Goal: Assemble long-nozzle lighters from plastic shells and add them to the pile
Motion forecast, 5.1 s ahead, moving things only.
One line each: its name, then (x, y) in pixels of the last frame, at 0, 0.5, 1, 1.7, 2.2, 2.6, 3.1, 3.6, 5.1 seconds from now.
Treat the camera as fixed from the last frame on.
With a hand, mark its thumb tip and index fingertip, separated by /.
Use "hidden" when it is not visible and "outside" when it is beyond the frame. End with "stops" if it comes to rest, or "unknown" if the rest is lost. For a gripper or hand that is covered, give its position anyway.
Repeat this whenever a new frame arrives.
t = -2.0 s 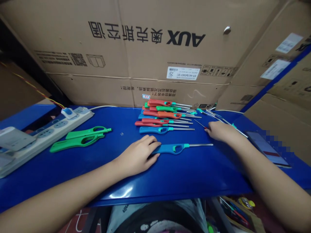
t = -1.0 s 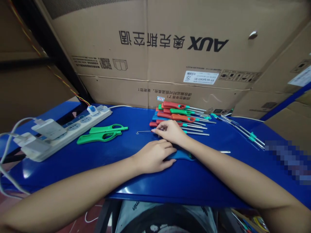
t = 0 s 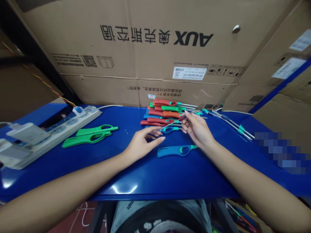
blue long-nozzle lighter: (181, 151) (181, 151) (181, 151) (181, 151) (181, 151) (182, 148) (178, 150) (176, 153) (174, 154)
small red-handled screwdriver: (175, 121) (173, 127) (175, 126) (178, 128) (180, 143) (177, 140) (182, 135) (178, 139) (175, 144)
tiny screw: (160, 131) (159, 135) (161, 135) (164, 141) (172, 155) hidden hidden hidden hidden
left hand: (164, 139)/(163, 129) (164, 138)/(163, 133) (162, 137)/(161, 137) (165, 145)/(164, 146) (173, 160)/(171, 160) (171, 156)/(170, 156) (164, 157)/(169, 145) (169, 161)/(170, 151) (169, 161)/(169, 154)
right hand: (184, 111)/(183, 117) (182, 114)/(180, 120) (182, 113)/(180, 120) (179, 118)/(182, 125) (175, 145)/(173, 133) (173, 143)/(173, 127) (175, 135)/(177, 120) (171, 140)/(170, 124) (170, 142)/(166, 136)

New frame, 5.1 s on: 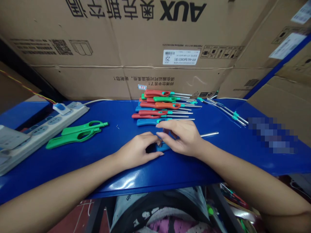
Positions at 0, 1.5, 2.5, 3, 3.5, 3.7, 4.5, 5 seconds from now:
right hand: (161, 134)/(155, 128) (161, 135)/(148, 128) (160, 136)/(158, 132) (160, 142)/(154, 132) (164, 133)/(153, 125) (161, 133)/(149, 130) (158, 141)/(150, 129) (160, 140)/(153, 130)

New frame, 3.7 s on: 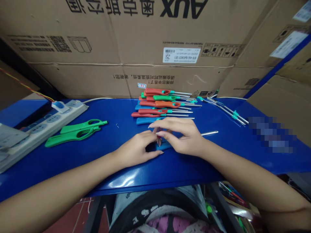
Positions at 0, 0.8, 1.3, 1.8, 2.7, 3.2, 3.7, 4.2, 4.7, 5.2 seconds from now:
blue long-nozzle lighter: (167, 144) (165, 146) (166, 146) (167, 145) (166, 146) (164, 147) (173, 121) (162, 105) (162, 109) (159, 109)
small red-handled screwdriver: (160, 137) (162, 136) (161, 136) (161, 135) (158, 135) (193, 110) (215, 94) (214, 99) (207, 105) (201, 110)
left hand: (162, 152)/(161, 146) (162, 152)/(162, 147) (162, 151)/(163, 144) (161, 151)/(162, 144) (164, 151)/(167, 143) (164, 151)/(168, 144) (152, 122)/(163, 114) (145, 104)/(148, 101) (149, 108)/(149, 105) (124, 109)/(125, 106)
right hand: (161, 132)/(149, 128) (158, 140)/(150, 128) (160, 138)/(152, 128) (162, 135)/(153, 130) (163, 132)/(147, 131) (157, 137)/(148, 137) (213, 89)/(210, 89) (211, 100)/(208, 101) (203, 116)/(198, 114) (196, 113)/(195, 110)

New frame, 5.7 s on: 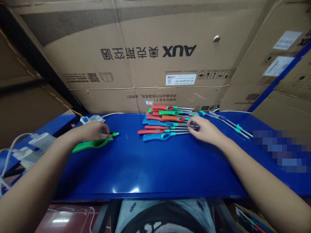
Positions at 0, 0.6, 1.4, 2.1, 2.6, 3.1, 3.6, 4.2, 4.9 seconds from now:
small red-handled screwdriver: (195, 126) (202, 129) stops
green plastic shell half: (103, 136) (110, 125) (162, 150) (164, 149) (165, 146) stops
green plastic shell half: (107, 137) (113, 126) (163, 154) (165, 151) (166, 149) (166, 147) (166, 148) (166, 147) (166, 154)
left hand: (110, 136)/(108, 136) (113, 127)/(113, 127) (164, 159)/(169, 145) (161, 156)/(163, 145) (160, 150)/(162, 144) (161, 149)/(162, 143) (162, 150)/(162, 144) (162, 149)/(163, 143) (165, 159)/(165, 144)
right hand: (190, 128)/(189, 128) (178, 132)/(180, 132) (175, 151)/(172, 146) (176, 145)/(178, 147) (174, 154)/(176, 144) (172, 152)/(176, 141) (173, 152)/(176, 141) (173, 150)/(175, 140) (177, 161)/(177, 154)

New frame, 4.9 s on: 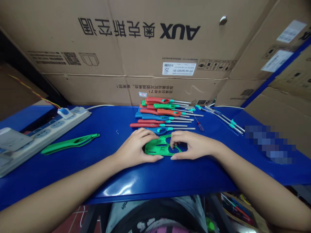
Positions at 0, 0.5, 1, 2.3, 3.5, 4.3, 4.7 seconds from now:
metal nozzle tube with wires and teal collar: hidden hidden (226, 120) (226, 120) (223, 116) (216, 109) (171, 132)
left hand: (161, 157)/(160, 141) (158, 152)/(158, 151) (145, 135)/(147, 129) (149, 105)/(151, 96) (161, 154)/(162, 146) (155, 149)/(159, 137) (157, 134)/(156, 136)
right hand: (173, 159)/(174, 151) (171, 147)/(168, 143) (179, 129)/(178, 126) (182, 107)/(180, 107) (219, 117)/(220, 118) (202, 101)/(205, 102) (171, 134)/(171, 132)

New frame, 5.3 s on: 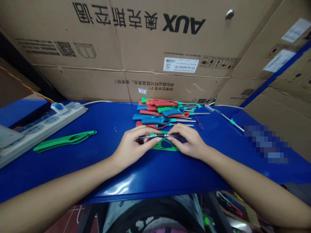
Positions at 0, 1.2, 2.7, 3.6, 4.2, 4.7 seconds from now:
metal nozzle tube with wires and teal collar: (168, 135) (166, 144) (175, 133) (180, 148) (179, 148) (186, 148)
left hand: (160, 139)/(160, 135) (161, 148)/(165, 144) (156, 138)/(161, 127) (155, 143)/(158, 143) (156, 144)/(159, 144) (155, 136)/(164, 131)
right hand: (169, 139)/(168, 136) (169, 143)/(165, 146) (176, 135)/(170, 132) (179, 151)/(177, 150) (179, 151)/(180, 150) (175, 147)/(176, 147)

